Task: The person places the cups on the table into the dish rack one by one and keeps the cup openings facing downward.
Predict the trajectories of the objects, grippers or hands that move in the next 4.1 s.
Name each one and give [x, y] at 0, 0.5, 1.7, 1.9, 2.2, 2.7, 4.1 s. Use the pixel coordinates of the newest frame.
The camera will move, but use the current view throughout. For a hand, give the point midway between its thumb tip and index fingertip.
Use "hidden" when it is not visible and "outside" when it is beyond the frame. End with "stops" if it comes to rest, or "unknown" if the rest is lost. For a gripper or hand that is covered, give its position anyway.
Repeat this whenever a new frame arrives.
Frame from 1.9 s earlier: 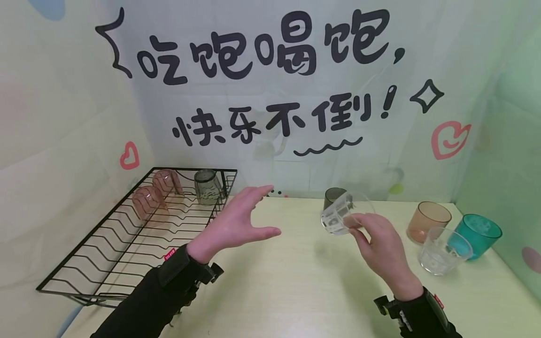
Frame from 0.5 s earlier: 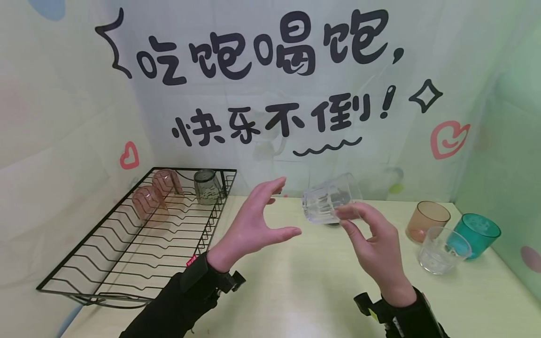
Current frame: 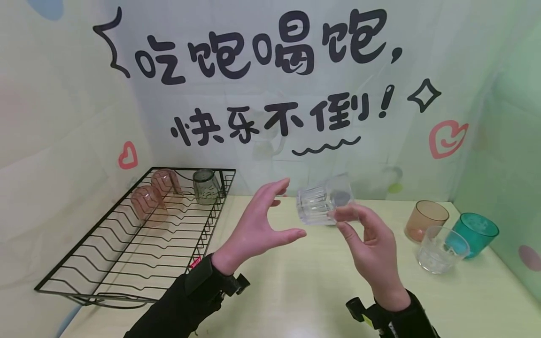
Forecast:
clear glass cup: [325, 201] [322, 203] [315, 207] [313, 207] [313, 207] [310, 206] [285, 198]
left hand: [292, 205] [296, 205] [296, 206] [296, 206] [295, 205] [292, 203] [269, 196]
right hand: [332, 217] [328, 218] [321, 221] [320, 221] [321, 219] [332, 215] [347, 214]

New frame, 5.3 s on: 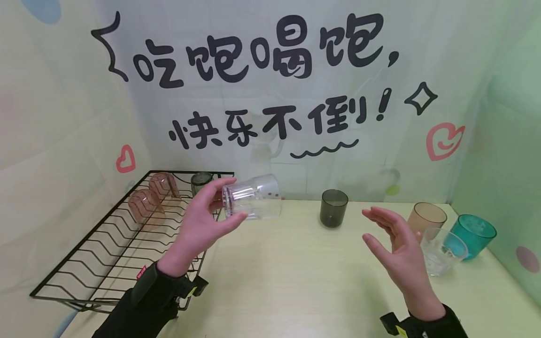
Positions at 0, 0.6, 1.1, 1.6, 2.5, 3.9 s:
clear glass cup: [252, 198] [235, 195] [219, 193] [208, 192] [190, 192] [186, 198]
left hand: [238, 196] [222, 193] [209, 191] [199, 188] [183, 187] [183, 191]
right hand: [361, 220] [369, 225] [372, 230] [372, 233] [378, 237] [394, 241]

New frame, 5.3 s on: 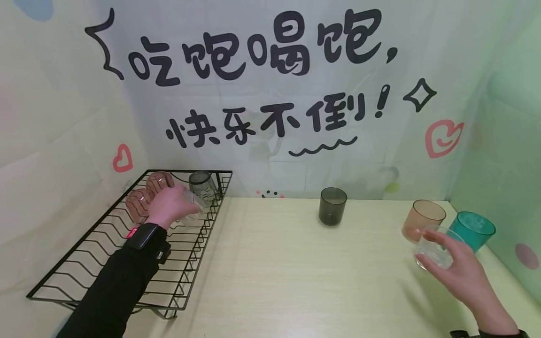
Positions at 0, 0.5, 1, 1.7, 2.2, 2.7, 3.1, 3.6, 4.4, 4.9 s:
left hand: [192, 198] [193, 197] [193, 197] [195, 199] [190, 192] [189, 191] [190, 191] [194, 189] [209, 192] [222, 197]
right hand: [410, 239] [415, 239] [416, 239] [419, 241] [421, 243] [420, 247] stops

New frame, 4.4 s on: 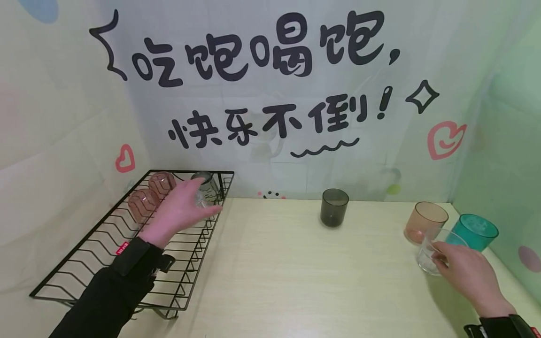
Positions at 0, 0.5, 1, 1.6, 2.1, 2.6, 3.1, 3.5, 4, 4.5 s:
clear glass cup: [441, 252] [441, 252] [436, 252] [417, 248] [400, 237] [383, 231] [371, 225] [361, 218] [349, 214] [337, 209]
left hand: [211, 192] [224, 197] [232, 197] [241, 199] [251, 202] [258, 203] [266, 202] [271, 202] [277, 202] [283, 202]
right hand: [422, 251] [422, 251] [420, 252] [405, 248] [392, 240] [378, 234] [369, 227] [363, 224] [354, 220] [344, 216]

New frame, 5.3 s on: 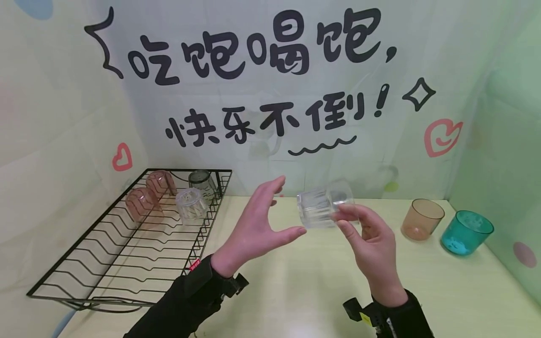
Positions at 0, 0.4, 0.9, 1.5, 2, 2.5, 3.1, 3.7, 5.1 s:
clear glass cup: [325, 205] [319, 205] [312, 209] [312, 210] [310, 209] [307, 206] [297, 201] [284, 197] [252, 192]
left hand: [290, 203] [294, 203] [297, 204] [298, 208] [296, 207] [292, 204] [282, 201] [271, 197] [240, 192]
right hand: [332, 214] [327, 217] [318, 221] [319, 221] [319, 221] [325, 216] [328, 216] [336, 216] [351, 222]

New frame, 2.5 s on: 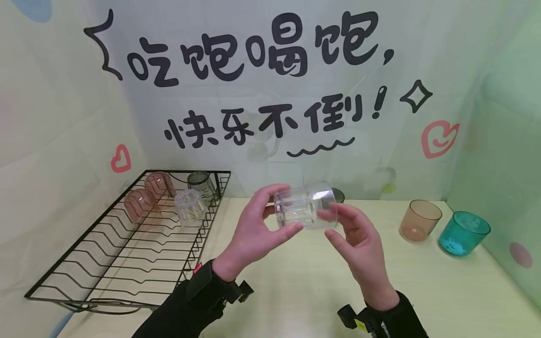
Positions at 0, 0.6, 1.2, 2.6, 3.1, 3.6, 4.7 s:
clear glass cup: [305, 207] [295, 202] [282, 198] [250, 193] [239, 194] [225, 195] [201, 199]
left hand: [290, 205] [280, 202] [270, 198] [238, 193] [228, 192] [216, 192] [193, 196]
right hand: [323, 217] [327, 217] [335, 217] [349, 222] [355, 224] [359, 226] [367, 229]

